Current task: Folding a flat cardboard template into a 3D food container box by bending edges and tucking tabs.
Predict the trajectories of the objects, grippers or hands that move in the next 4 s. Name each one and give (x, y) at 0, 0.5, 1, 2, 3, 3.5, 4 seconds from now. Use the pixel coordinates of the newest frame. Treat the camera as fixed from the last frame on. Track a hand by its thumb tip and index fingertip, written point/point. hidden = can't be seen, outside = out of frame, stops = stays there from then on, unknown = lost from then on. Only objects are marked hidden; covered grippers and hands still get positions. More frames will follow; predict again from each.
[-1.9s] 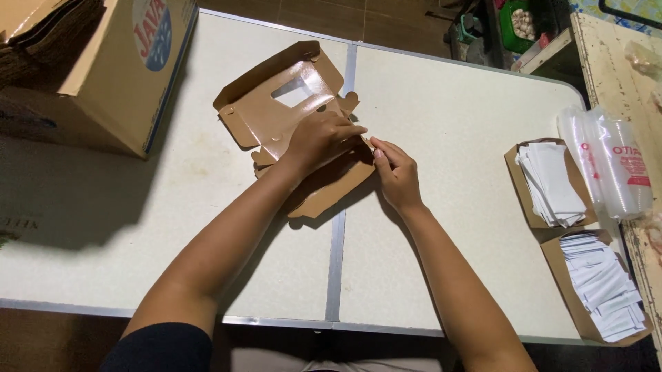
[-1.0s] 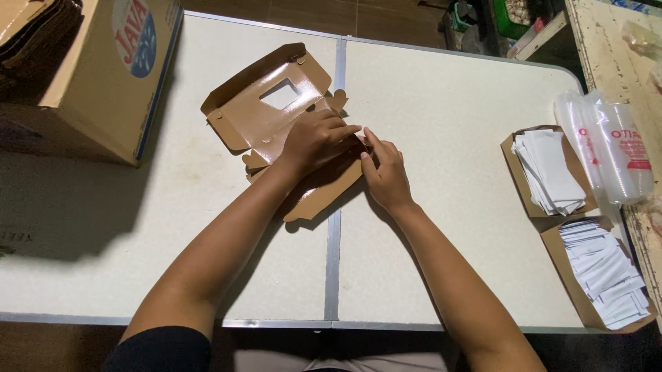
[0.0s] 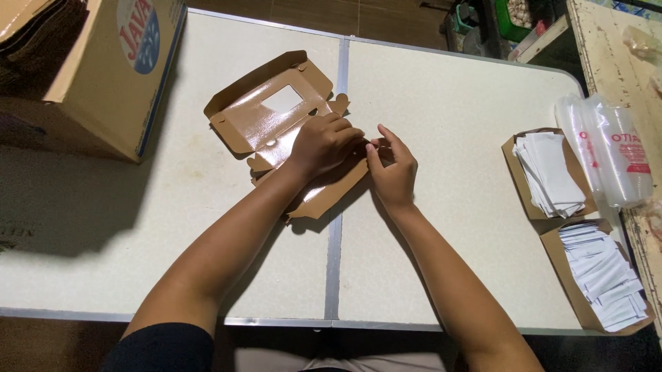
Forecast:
brown cardboard food box with window: (290, 136) (327, 134) (323, 127) (306, 122) (302, 125) stops
left hand: (361, 144)/(360, 136) (315, 174)/(341, 163) (320, 176)/(326, 171) (326, 163)/(329, 158) (333, 165)/(338, 162) (337, 173)/(339, 165) (338, 178)/(344, 171)
right hand: (369, 147)/(379, 126) (408, 139)/(417, 118) (392, 145)/(392, 134) (361, 174)/(360, 179) (347, 175)/(370, 168) (347, 177)/(363, 173) (341, 180)/(354, 160)

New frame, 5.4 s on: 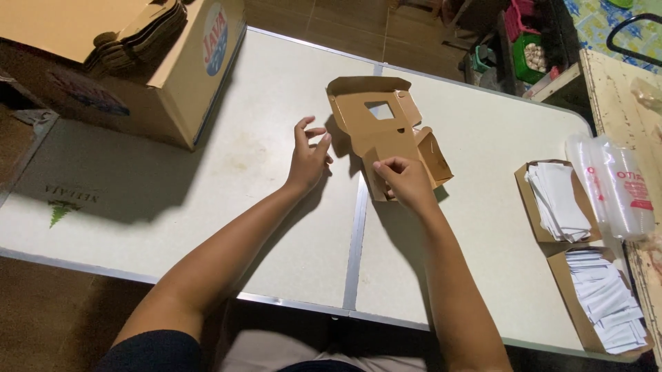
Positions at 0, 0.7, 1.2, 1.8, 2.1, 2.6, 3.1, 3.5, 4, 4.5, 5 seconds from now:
brown cardboard food box with window: (389, 137) (385, 140) (399, 166) (397, 164) (391, 153) (387, 144) (390, 145) (377, 137) (365, 134) (367, 148) (361, 137)
left hand: (329, 135)/(312, 119) (350, 154)/(355, 160) (357, 165)/(361, 137) (356, 162)/(358, 135) (354, 158)/(353, 164) (346, 161)/(333, 181) (344, 160)/(336, 177) (338, 140)/(336, 162) (318, 131)/(317, 144) (322, 131)/(308, 109) (346, 147)/(340, 134)
right hand: (374, 166)/(375, 168) (362, 178)/(364, 182) (356, 162)/(359, 166) (356, 171)/(358, 173) (354, 176)/(356, 178) (362, 187)/(367, 188) (366, 185)/(369, 188) (345, 180)/(348, 167) (448, 142)/(450, 131) (415, 161)/(403, 169) (408, 162)/(398, 156)

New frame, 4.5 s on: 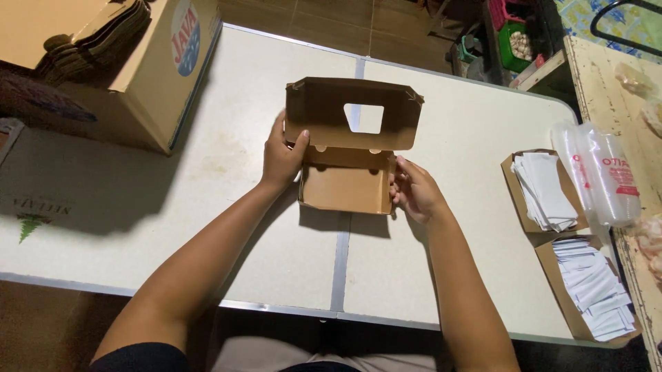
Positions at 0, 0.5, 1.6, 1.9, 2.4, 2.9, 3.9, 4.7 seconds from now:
brown cardboard food box with window: (351, 147) (344, 136) (346, 130) (346, 129) (346, 130) (347, 131) (368, 131) (362, 129)
left hand: (303, 132)/(289, 109) (328, 148)/(322, 135) (356, 179)/(350, 176) (356, 180)/(349, 177) (357, 182)/(348, 179) (352, 187)/(346, 182) (353, 198)/(361, 179) (353, 182)/(355, 176)
right hand: (400, 159)/(388, 167) (393, 160)/(383, 154) (367, 176)/(368, 166) (363, 171)/(367, 163) (366, 171)/(364, 168) (361, 176)/(362, 173) (389, 168)/(402, 159) (369, 169)/(372, 169)

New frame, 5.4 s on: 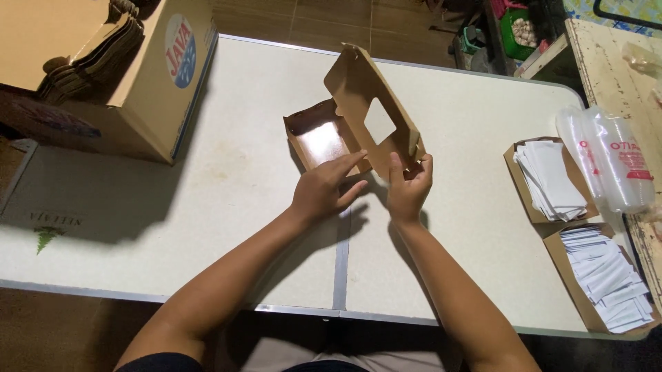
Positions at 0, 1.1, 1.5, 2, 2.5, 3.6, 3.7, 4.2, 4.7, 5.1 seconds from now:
brown cardboard food box with window: (354, 124) (309, 148) (308, 149) (308, 148) (308, 151) (377, 165) (374, 165) (390, 163) stops
left hand: (365, 185)/(364, 154) (354, 174)/(357, 173) (353, 173)/(355, 177) (356, 171)/(356, 173) (354, 174)/(355, 174) (320, 146)/(301, 135) (319, 143)/(314, 139) (340, 165)/(339, 161) (343, 164)/(345, 161) (351, 175)/(352, 167)
right hand: (392, 153)/(405, 159) (378, 167)/(374, 164) (368, 173)/(366, 167) (367, 174)/(365, 166) (360, 180)/(365, 171) (443, 152)/(452, 129) (439, 153)/(448, 128) (342, 190)/(352, 186) (367, 174)/(373, 181) (362, 176)/(366, 187)

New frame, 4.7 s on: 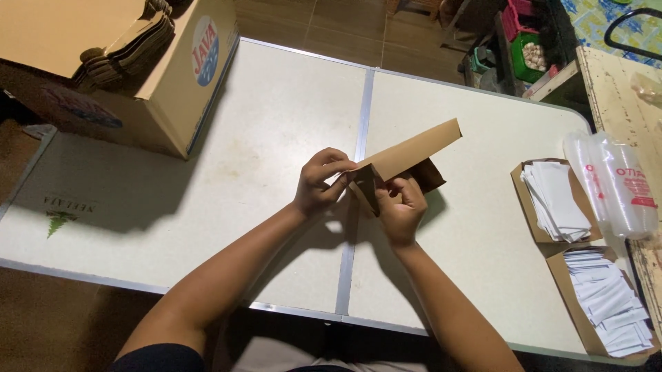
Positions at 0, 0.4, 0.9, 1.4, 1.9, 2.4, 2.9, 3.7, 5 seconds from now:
brown cardboard food box with window: (403, 164) (404, 169) (407, 172) (405, 169) (399, 164) (375, 151) (368, 151) (354, 151) (370, 151)
white paper liner sheet: hidden hidden hidden hidden hidden hidden hidden (551, 182) (374, 170)
left hand: (355, 171)/(358, 168) (363, 182)/(365, 174) (363, 185)/(367, 177) (367, 190)/(371, 183) (364, 189)/(361, 157) (326, 146)/(323, 120) (332, 149)/(334, 158) (321, 152)/(320, 169) (334, 151)/(337, 155)
right hand: (378, 182)/(383, 190) (373, 183)/(376, 195) (373, 188)/(377, 196) (374, 191)/(377, 195) (368, 183)/(373, 185) (350, 192)/(357, 192) (324, 214)/(341, 195) (542, 201)/(561, 196) (384, 196)/(385, 191)

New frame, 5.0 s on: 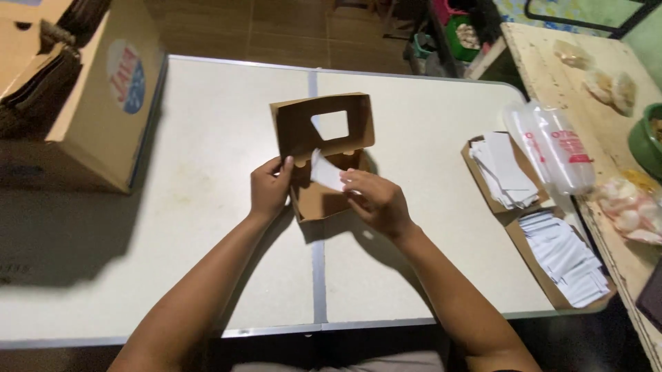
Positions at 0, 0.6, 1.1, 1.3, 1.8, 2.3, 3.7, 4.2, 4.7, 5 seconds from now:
brown cardboard food box with window: (324, 153) (329, 160) (314, 159) (316, 157) (314, 159) (323, 161) (316, 148) (323, 160) (329, 156) (337, 145)
white paper liner sheet: (329, 173) (330, 198) (330, 198) (330, 198) (330, 198) (330, 198) (330, 198) hidden hidden hidden
narrow white paper packet: hidden hidden hidden hidden (573, 258) (519, 189) (314, 185) hidden hidden hidden
left hand: (288, 158)/(292, 162) (289, 160)/(292, 161) (284, 161)/(282, 182) (286, 161)/(275, 185) (282, 161)/(283, 179) (286, 164)/(287, 174) (273, 147)/(274, 138) (273, 164)/(286, 139) (280, 176)/(288, 135) (299, 169)/(298, 164)
right hand: (344, 196)/(343, 191) (375, 181)/(366, 173) (576, 239)/(576, 253) (562, 252)/(574, 264) (569, 254)/(578, 257) (520, 201)/(523, 200) (363, 201)/(369, 159) (358, 192)/(361, 149) (348, 187)/(343, 160) (353, 177)/(356, 150)

